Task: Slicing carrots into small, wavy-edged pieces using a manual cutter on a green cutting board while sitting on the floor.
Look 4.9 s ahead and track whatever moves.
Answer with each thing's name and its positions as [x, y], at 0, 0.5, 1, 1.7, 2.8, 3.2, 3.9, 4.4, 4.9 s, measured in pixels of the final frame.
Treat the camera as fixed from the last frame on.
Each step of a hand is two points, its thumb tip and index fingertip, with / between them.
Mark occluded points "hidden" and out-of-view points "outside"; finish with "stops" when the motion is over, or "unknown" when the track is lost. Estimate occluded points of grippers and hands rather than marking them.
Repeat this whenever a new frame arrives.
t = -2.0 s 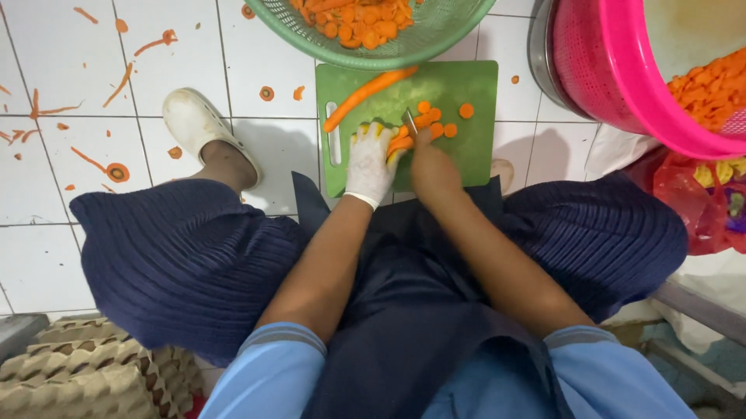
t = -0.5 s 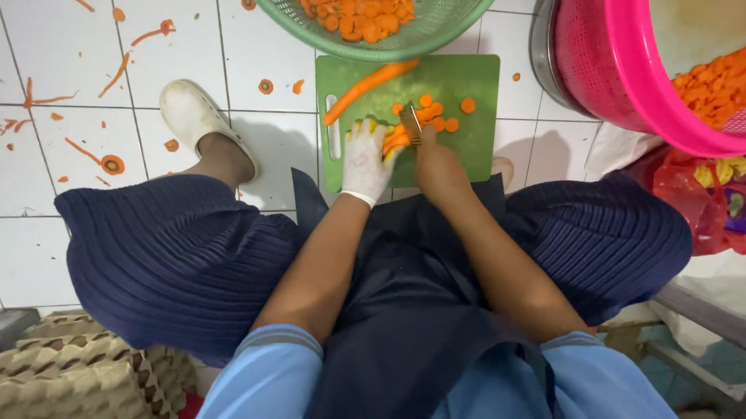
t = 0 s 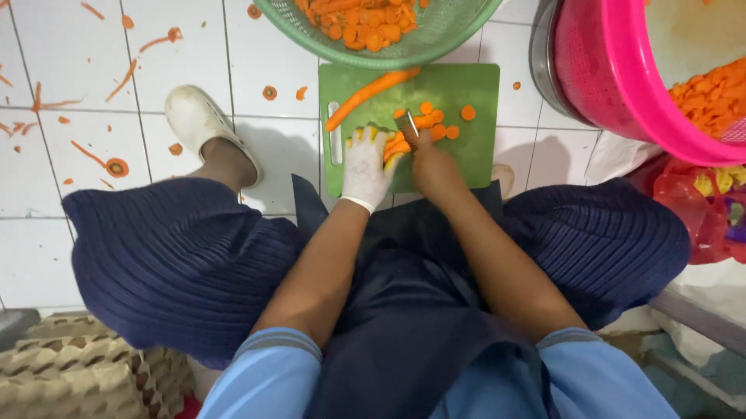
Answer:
wavy metal crinkle cutter: [408, 128] [414, 125] [406, 128] [406, 126] [404, 120] [403, 121] [409, 120] [407, 125] [428, 115]
left hand: [404, 158]/[394, 139] [397, 156]/[391, 134] [399, 156]/[392, 140] [401, 153]/[391, 138] [402, 147]/[390, 136] [391, 155]/[388, 137] [392, 152]/[388, 135] [393, 120]/[383, 115] [397, 114]/[392, 110]
right hand: [421, 154]/[421, 144] [426, 150]/[429, 143] [423, 161]/[424, 137] [425, 154]/[424, 135] [417, 150]/[417, 132] [416, 146]/[418, 136] [413, 139]/[412, 128] [418, 147]/[419, 139] [435, 139]/[437, 131]

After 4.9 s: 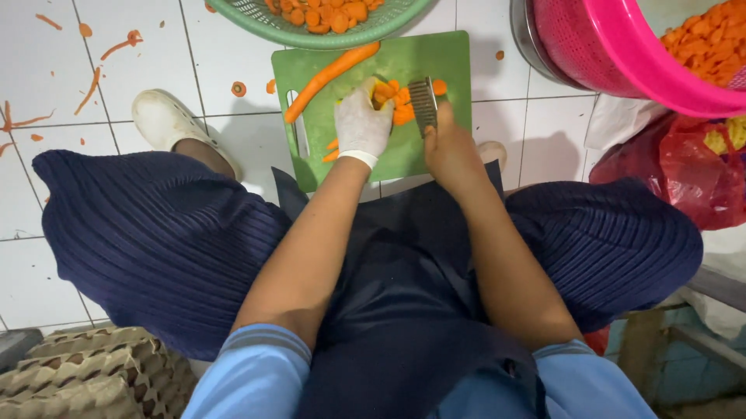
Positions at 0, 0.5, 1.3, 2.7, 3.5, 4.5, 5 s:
wavy metal crinkle cutter: [424, 104] [412, 105] [404, 107] [403, 101] [402, 100] [392, 106] [393, 106]
bunch of thin carrots: [335, 149] [371, 123] [384, 123] [386, 121] [385, 121] [383, 126] [384, 128]
left hand: [392, 103]/[387, 98] [382, 121]/[368, 102] [389, 141]/[380, 120] stops
right hand: [431, 129]/[434, 120] [423, 132]/[427, 118] [420, 130]/[423, 123] [416, 131]/[418, 116] [414, 133]/[417, 113] [411, 140]/[411, 120] [410, 133]/[408, 122]

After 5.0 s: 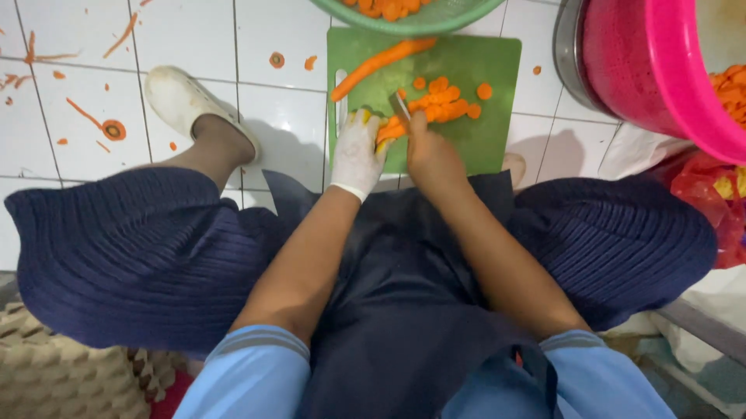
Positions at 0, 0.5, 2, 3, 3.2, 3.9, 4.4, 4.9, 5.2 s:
wavy metal crinkle cutter: [400, 108] [394, 109] [390, 109] [399, 119] [396, 118] [393, 115] [391, 119] [389, 118] [391, 112]
right hand: [415, 136]/[414, 125] [409, 137]/[407, 126] [408, 134]/[406, 124] [415, 146]/[418, 128] [418, 151]/[418, 128] [412, 149]/[412, 130] [409, 140]/[409, 126] [406, 148]/[406, 129] [408, 143]/[409, 126]

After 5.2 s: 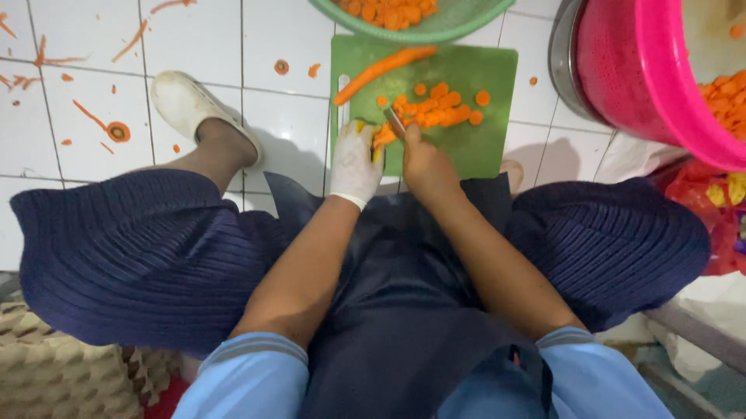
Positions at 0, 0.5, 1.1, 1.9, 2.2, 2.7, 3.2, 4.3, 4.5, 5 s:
wavy metal crinkle cutter: [395, 123] [391, 131] [392, 129] [407, 118] [418, 107] [400, 128] [393, 130] [389, 125] [386, 129] [382, 131]
bunch of thin carrots: [381, 136] [382, 142] [381, 141] [379, 131] [355, 36] hidden hidden hidden hidden hidden
left hand: [387, 150]/[380, 139] [387, 150]/[380, 142] [388, 151]/[378, 143] [386, 134]/[374, 130] [373, 50]/[359, 17] [385, 153]/[378, 145] [389, 151]/[377, 148] stops
right hand: [411, 153]/[412, 137] [411, 157]/[408, 141] [409, 157]/[409, 143] [419, 142]/[422, 129] [426, 138]/[434, 119] [416, 153]/[418, 143] [413, 160]/[410, 144] [406, 151]/[405, 139] [404, 157]/[400, 140] [402, 156]/[401, 142]

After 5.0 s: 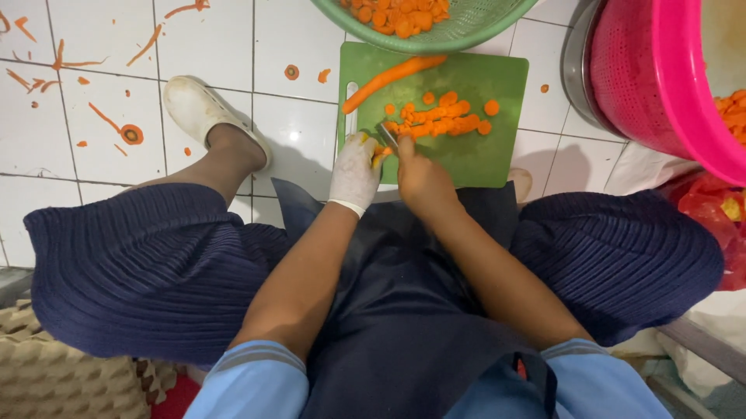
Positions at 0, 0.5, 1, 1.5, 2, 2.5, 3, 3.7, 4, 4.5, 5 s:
wavy metal crinkle cutter: [387, 136] [388, 133] [438, 91] [505, 79] [509, 103] [517, 112] outside outside outside outside outside
green cutting board: [430, 118] [430, 118] [430, 118] [430, 118] [434, 115] [441, 137] outside outside outside outside [465, 124]
long peeled carrot: [389, 77] [389, 77] [389, 77] [395, 62] [327, 83] [324, 104] outside outside outside outside [306, 77]
pile of carrot slices: [441, 119] [441, 119] [441, 119] [441, 119] [441, 119] [451, 131] [702, 9] outside hidden hidden hidden
left hand: [390, 156]/[379, 156] [390, 156]/[377, 157] outside [376, 87]/[368, 64] [334, 111]/[324, 106] [337, 131]/[330, 137] [468, 23]/outside outside outside outside [337, 111]/[332, 105]
right hand: [406, 162]/[406, 147] [406, 158]/[405, 147] [442, 119]/[449, 100] [510, 97]/[518, 94] [507, 115]/[511, 117] [518, 123]/[529, 120] outside outside outside outside outside

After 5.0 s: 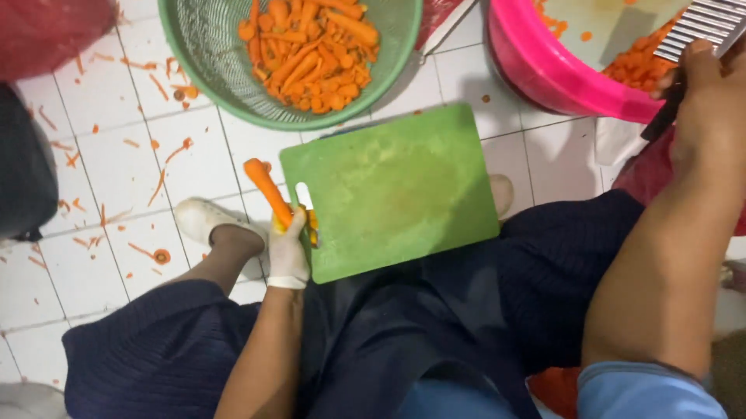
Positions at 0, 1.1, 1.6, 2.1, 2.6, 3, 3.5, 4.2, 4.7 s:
wavy metal crinkle cutter: [703, 30] [464, 132] [403, 173] [394, 172] [391, 173] [392, 170] [399, 147] [399, 75] [380, 166]
green cutting board: [392, 192] [371, 188] stops
long peeled carrot: [269, 194] [352, 179] [365, 204] [367, 211] [368, 212] [367, 207] [361, 184] [362, 180] [341, 178]
left hand: [301, 210]/[297, 206] [354, 204]/[337, 183] [381, 209]/[371, 190] [383, 205]/[378, 195] [383, 208]/[380, 197] [383, 207]/[378, 196] [366, 190]/[358, 179] [358, 188]/[367, 171] [386, 205]/[366, 171]
right hand: [709, 46]/[705, 29] [478, 154]/[482, 134] [418, 190]/[421, 186] [409, 191]/[415, 180] [411, 194]/[412, 182] [406, 194]/[410, 188] [403, 170]/[408, 147] [393, 125]/[400, 94] [385, 184]/[401, 174]

